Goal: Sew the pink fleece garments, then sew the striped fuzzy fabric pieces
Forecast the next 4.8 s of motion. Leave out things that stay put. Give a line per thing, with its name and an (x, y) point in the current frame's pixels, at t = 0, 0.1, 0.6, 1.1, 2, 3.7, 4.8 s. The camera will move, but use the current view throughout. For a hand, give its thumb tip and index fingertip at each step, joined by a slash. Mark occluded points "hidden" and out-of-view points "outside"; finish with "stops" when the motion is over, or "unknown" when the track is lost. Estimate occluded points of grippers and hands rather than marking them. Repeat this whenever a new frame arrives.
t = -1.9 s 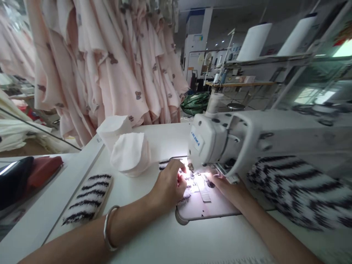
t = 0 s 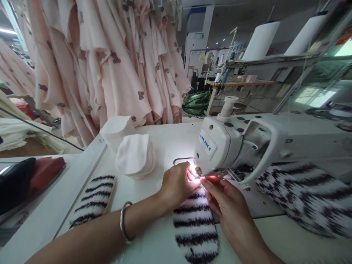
black-and-white striped fuzzy fabric piece: (194, 224) (194, 224) (194, 224) (194, 225) (197, 225) (207, 231) (207, 236)
left hand: (199, 181)/(193, 179) (199, 179)/(194, 181) (199, 180)/(194, 183) (198, 180)/(194, 184) (187, 191)/(193, 192) (211, 216)/(206, 204) (204, 224)/(214, 208)
right hand: (201, 178)/(205, 182) (201, 178)/(205, 182) (207, 178)/(213, 189) (205, 184)/(207, 187) (236, 214)/(223, 206) unknown

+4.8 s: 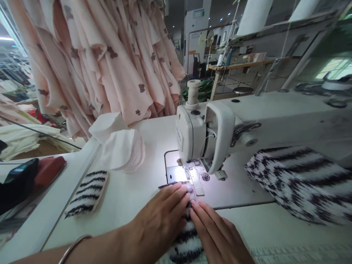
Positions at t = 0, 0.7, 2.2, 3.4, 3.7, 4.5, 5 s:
black-and-white striped fuzzy fabric piece: (186, 224) (185, 203) (184, 204) (182, 197) (180, 185) (167, 170) (171, 175)
left hand: (183, 213)/(194, 197) (182, 198)/(190, 182) (178, 218)/(178, 215) (183, 223)/(194, 221) (179, 203)/(188, 203) (180, 182)/(183, 179) (175, 188)/(183, 187)
right hand: (204, 244)/(190, 214) (209, 212)/(189, 194) (221, 222)/(198, 215) (206, 256)/(190, 223) (204, 231)/(187, 205) (206, 208)/(184, 186) (211, 203)/(187, 187)

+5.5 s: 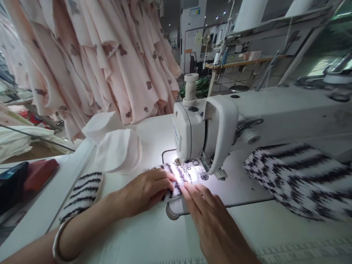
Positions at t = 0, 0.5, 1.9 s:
black-and-white striped fuzzy fabric piece: (173, 180) (177, 188) (173, 164)
left hand: (168, 189)/(176, 192) (174, 198)/(184, 197) (176, 181)/(181, 179)
right hand: (205, 213)/(180, 188) (208, 204)/(185, 188) (208, 196)/(188, 182)

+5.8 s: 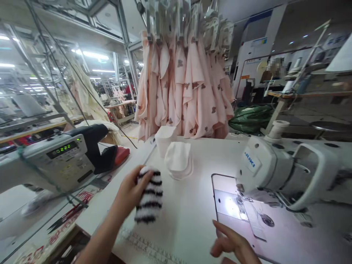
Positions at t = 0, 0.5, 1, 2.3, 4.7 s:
black-and-white striped fuzzy fabric piece: (149, 194) (148, 183) stops
black-and-white striped fuzzy fabric piece: hidden hidden outside (230, 235) (225, 247)
white rounded fabric piece: (178, 156) (179, 156) (228, 240) hidden hidden
left hand: (157, 176)/(157, 177) (178, 158)/(177, 159) (227, 232)/(222, 233) (234, 222)/(230, 226) (217, 209)/(217, 211)

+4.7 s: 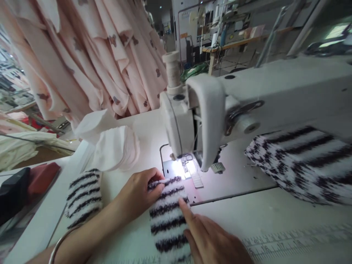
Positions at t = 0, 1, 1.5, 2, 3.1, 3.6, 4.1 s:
black-and-white striped fuzzy fabric piece: (169, 216) (171, 217) (170, 216) (174, 210) (180, 196) (183, 196) (179, 188)
left hand: (161, 183)/(162, 184) (163, 186)/(162, 185) (163, 185)/(161, 187) (164, 196)/(171, 179) (173, 202)/(177, 202) (178, 206)/(178, 207) (177, 210)/(189, 204)
right hand: (198, 226)/(180, 202) (192, 228)/(180, 201) (198, 224)/(183, 202) (202, 214)/(183, 194) (206, 188)/(190, 192) (210, 193)/(194, 197) (201, 236)/(187, 211)

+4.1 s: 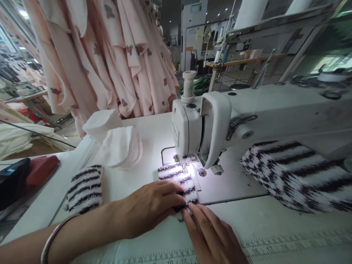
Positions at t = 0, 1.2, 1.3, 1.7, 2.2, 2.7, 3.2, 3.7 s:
black-and-white striped fuzzy fabric piece: (179, 189) (172, 172) (172, 172) (174, 182) (177, 185) (177, 180) (176, 178) (171, 161)
left hand: (177, 209)/(188, 205) (174, 178)/(182, 178) (172, 177)/(181, 178) (175, 183)/(181, 179) (174, 192)/(181, 189) (183, 193)/(189, 189) (184, 203)/(194, 201) (179, 179)/(183, 178)
right hand: (198, 236)/(185, 213) (205, 207)/(181, 184) (206, 207)/(182, 186) (211, 192)/(185, 180) (213, 193)/(188, 182) (229, 205)/(198, 188) (220, 221)/(190, 191) (206, 189)/(187, 178)

